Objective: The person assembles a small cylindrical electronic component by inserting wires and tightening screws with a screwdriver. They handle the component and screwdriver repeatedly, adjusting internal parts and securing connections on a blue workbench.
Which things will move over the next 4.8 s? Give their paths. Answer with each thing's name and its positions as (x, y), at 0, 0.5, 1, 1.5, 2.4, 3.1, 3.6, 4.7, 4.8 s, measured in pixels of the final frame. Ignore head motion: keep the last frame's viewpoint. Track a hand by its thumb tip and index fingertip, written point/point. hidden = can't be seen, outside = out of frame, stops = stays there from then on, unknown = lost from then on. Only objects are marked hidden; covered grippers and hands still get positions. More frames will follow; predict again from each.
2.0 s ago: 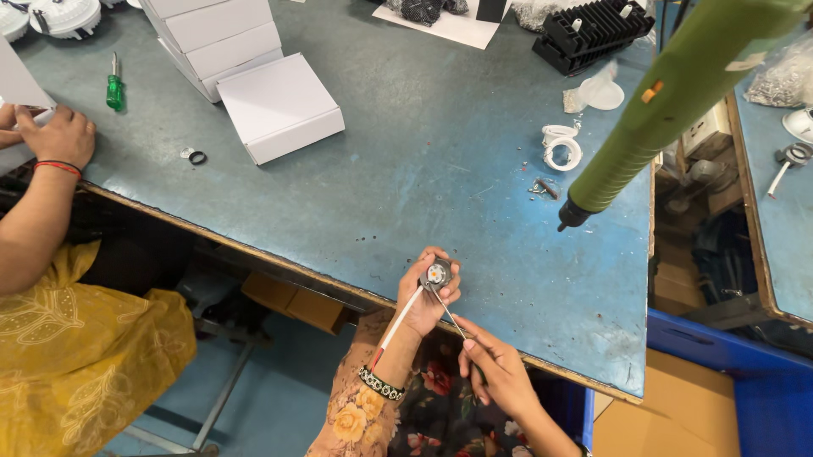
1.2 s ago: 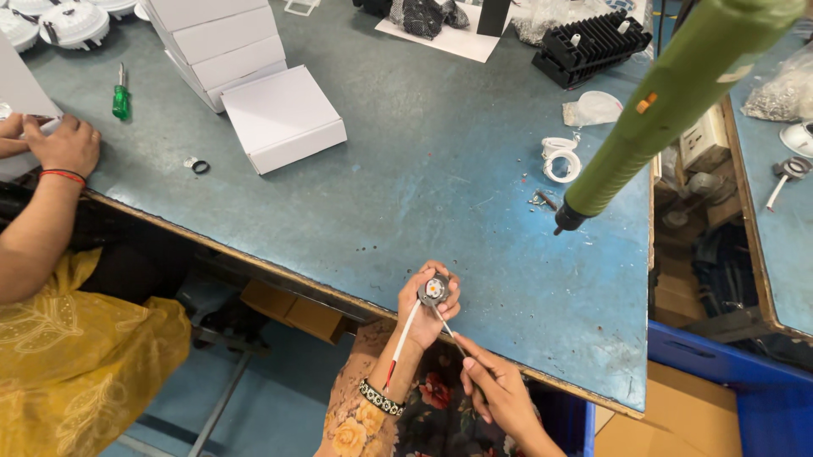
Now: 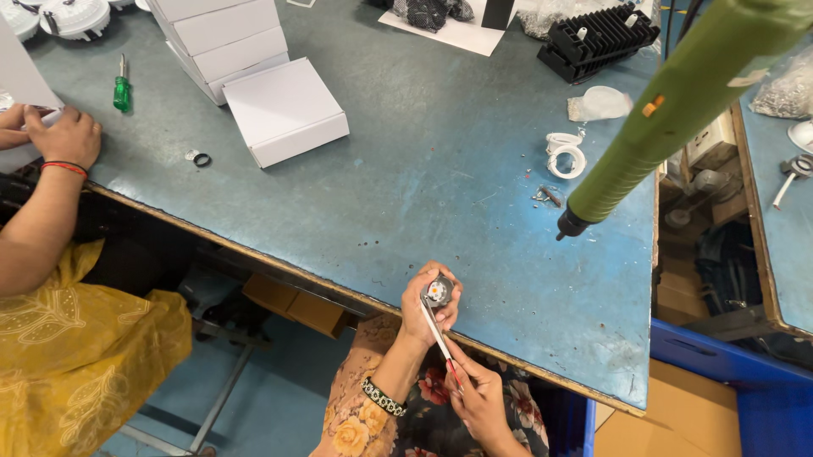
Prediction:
dark cylindrical LED component with white cable: (437, 292) (433, 291) (438, 293) (443, 296) (454, 302) (452, 300) (451, 303) (458, 306) (458, 306)
green-handled screwdriver: (456, 362) (457, 362) (474, 359) (478, 355) (499, 355) (504, 353) (492, 348) (482, 356) (483, 353)
left hand: (431, 270)/(444, 277) (427, 272)/(442, 277) (434, 273)/(445, 278) (439, 276)/(451, 281) (458, 288)/(468, 293) (454, 284)/(464, 287) (451, 283)/(461, 288) (461, 290)/(469, 295) (461, 289)/(471, 296)
right hand: (451, 366)/(445, 340) (448, 364)/(438, 342) (473, 364)/(463, 352) (473, 360)/(467, 344) (496, 364)/(481, 341) (503, 369)/(488, 329) (506, 372)/(480, 333) (479, 363)/(462, 342) (483, 363)/(471, 337)

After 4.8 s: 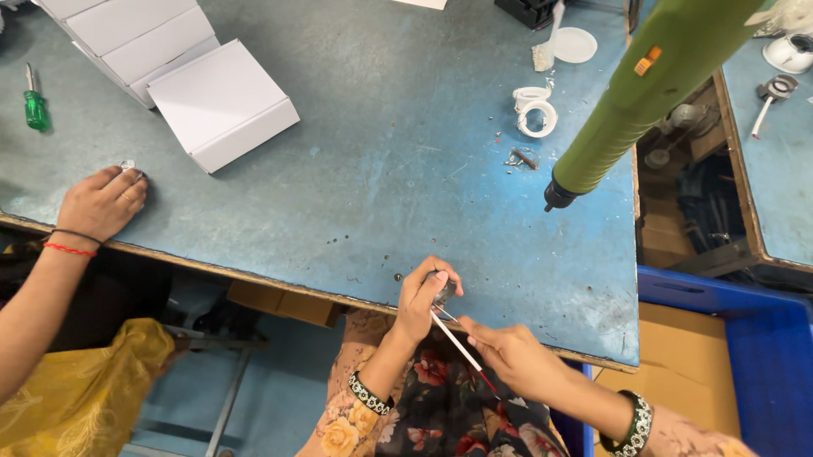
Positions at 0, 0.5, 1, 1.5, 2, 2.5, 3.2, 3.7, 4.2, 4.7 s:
dark cylindrical LED component with white cable: (441, 291) (432, 282) (407, 273) (408, 280) (413, 283) (426, 290) (424, 282) (422, 278) (416, 275) (420, 247)
green-handled screwdriver: (473, 333) (481, 312) (504, 333) (466, 358) (462, 360) (465, 361) (465, 352) (462, 337) (474, 338) (489, 291)
left hand: (441, 272)/(453, 277) (426, 261)/(437, 264) (393, 252)/(409, 253) (388, 266)/(406, 264) (400, 265)/(413, 267) (422, 265)/(436, 279) (419, 258)/(433, 275) (413, 254)/(427, 268) (398, 249)/(416, 257) (404, 225)/(421, 230)
right hand: (474, 343)/(459, 317) (489, 329)/(469, 299) (514, 352)/(496, 320) (478, 361)/(452, 355) (475, 359)/(446, 353) (480, 352)/(445, 354) (472, 340)/(444, 346) (459, 346)/(456, 321) (485, 338)/(456, 324) (498, 300)/(484, 280)

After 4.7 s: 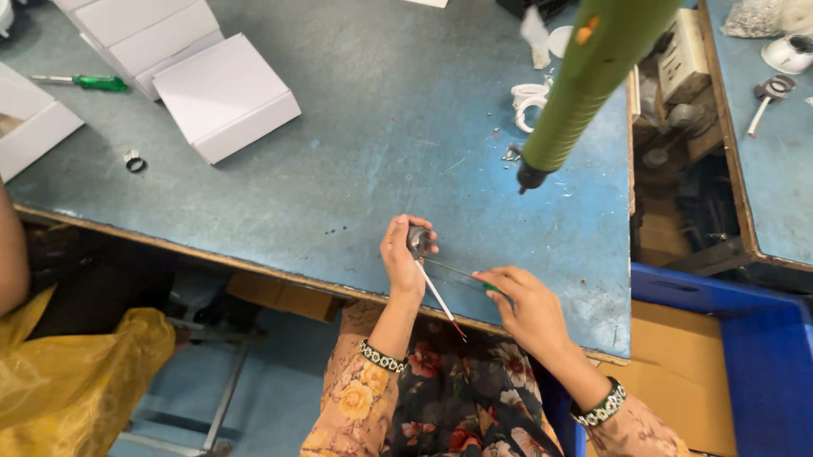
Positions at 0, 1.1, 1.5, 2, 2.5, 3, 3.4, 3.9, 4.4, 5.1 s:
dark cylindrical LED component with white cable: (417, 241) (399, 238) (406, 239) (407, 241) (404, 242) (399, 239) (408, 238) (416, 239) (427, 247) (421, 263)
green-handled screwdriver: (483, 284) (476, 277) (458, 295) (455, 307) (459, 290) (453, 293) (457, 290) (462, 289) (477, 273) (473, 291)
left hand: (401, 219)/(418, 224) (381, 217)/(394, 222) (391, 215)/(404, 222) (391, 216)/(408, 224) (389, 218)/(402, 224) (389, 215)/(399, 222) (393, 214)/(409, 223) (407, 211)/(422, 223) (434, 219)/(443, 237) (420, 234)/(437, 250)
right hand: (492, 293)/(477, 273) (474, 290)/(472, 259) (461, 303)/(452, 281) (452, 309)/(445, 287) (462, 302)/(451, 281) (451, 300)/(440, 278) (457, 298)/(447, 278) (460, 298)/(448, 276) (497, 294)/(460, 269) (474, 307)/(456, 283)

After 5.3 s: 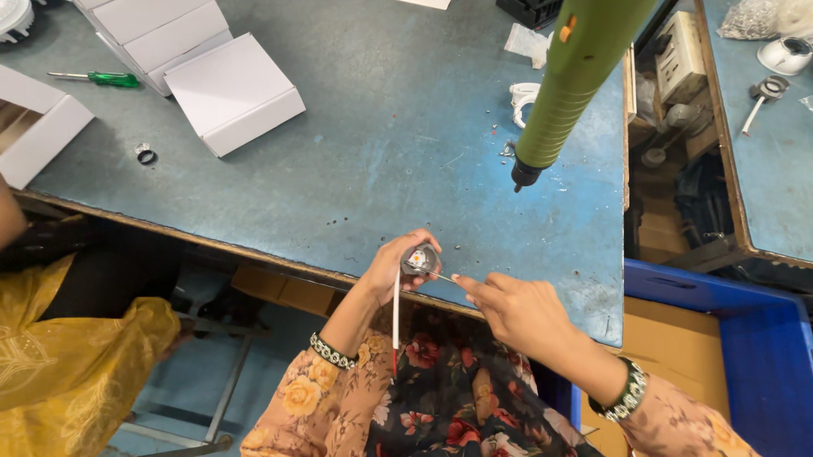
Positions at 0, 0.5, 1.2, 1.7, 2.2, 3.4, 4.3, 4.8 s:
dark cylindrical LED component with white cable: (420, 260) (411, 270) (410, 292) (416, 295) (420, 304) (408, 331) (396, 350) (383, 337)
green-handled screwdriver: (470, 287) (464, 299) (475, 314) (484, 321) (483, 326) (486, 336) (512, 340) (528, 315)
left hand: (418, 233)/(435, 249) (408, 241)/(425, 257) (402, 261)/(433, 266) (390, 253)/(425, 279) (400, 262)/(428, 288) (414, 292)/(421, 326) (425, 311)/(417, 361) (401, 299)/(397, 345)
right hand: (476, 299)/(456, 277) (477, 318)/(447, 290) (501, 330)/(464, 306) (495, 336)/(476, 308) (495, 344)/(468, 314) (524, 367)/(471, 324) (559, 362)/(491, 335) (527, 329)/(513, 300)

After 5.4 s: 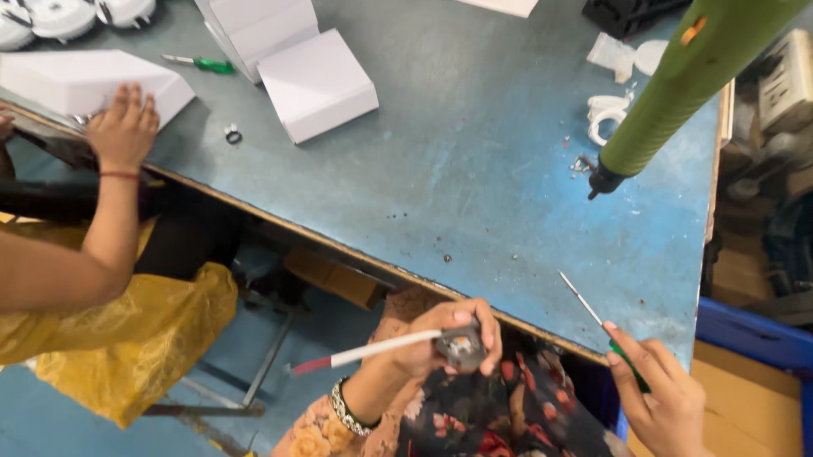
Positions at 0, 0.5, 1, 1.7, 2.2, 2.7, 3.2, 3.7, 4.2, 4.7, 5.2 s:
dark cylindrical LED component with white cable: (461, 347) (446, 283) (436, 241) (450, 300) (462, 317) (457, 334) (444, 335) (449, 329) (439, 284) (531, 307) (542, 292)
green-handled screwdriver: (608, 335) (605, 343) (579, 351) (532, 365) (529, 380) (533, 385) (522, 391) (526, 382) (588, 283) (595, 253) (595, 253)
left hand: (465, 311)/(482, 341) (486, 434)/(513, 420) (451, 254)/(443, 218) (434, 275)/(452, 281) (450, 295)/(467, 297) (468, 311)/(475, 330) (440, 307)/(457, 328) (438, 290)/(451, 313) (414, 261)/(436, 256) (510, 275)/(530, 279) (510, 255)/(518, 240)
right hand: (613, 356)/(615, 329) (605, 354)/(610, 331) (581, 367)/(583, 339) (540, 382)/(531, 350) (537, 395)/(527, 364) (565, 427)/(529, 372) (535, 390)/(503, 390) (532, 396)/(510, 366) (589, 296)/(590, 278) (523, 327)/(534, 283) (533, 312)/(546, 271)

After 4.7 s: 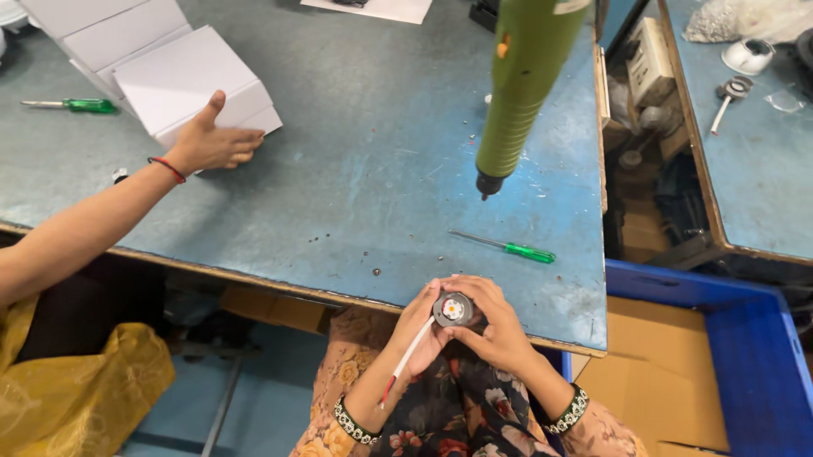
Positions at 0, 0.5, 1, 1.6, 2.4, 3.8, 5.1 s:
dark cylindrical LED component with white cable: (453, 310) (462, 293) stops
left hand: (432, 281)/(452, 282) (430, 261)/(435, 245) (434, 263)/(436, 253) (439, 298)/(442, 288) (442, 298)/(446, 287) (439, 304)/(430, 291) (442, 301)/(441, 287)
right hand: (447, 332)/(449, 287) (457, 313)/(462, 272) (458, 311)/(462, 269) (458, 313)/(460, 268) (457, 310)/(466, 266) (453, 311)/(455, 268) (453, 309)/(456, 266)

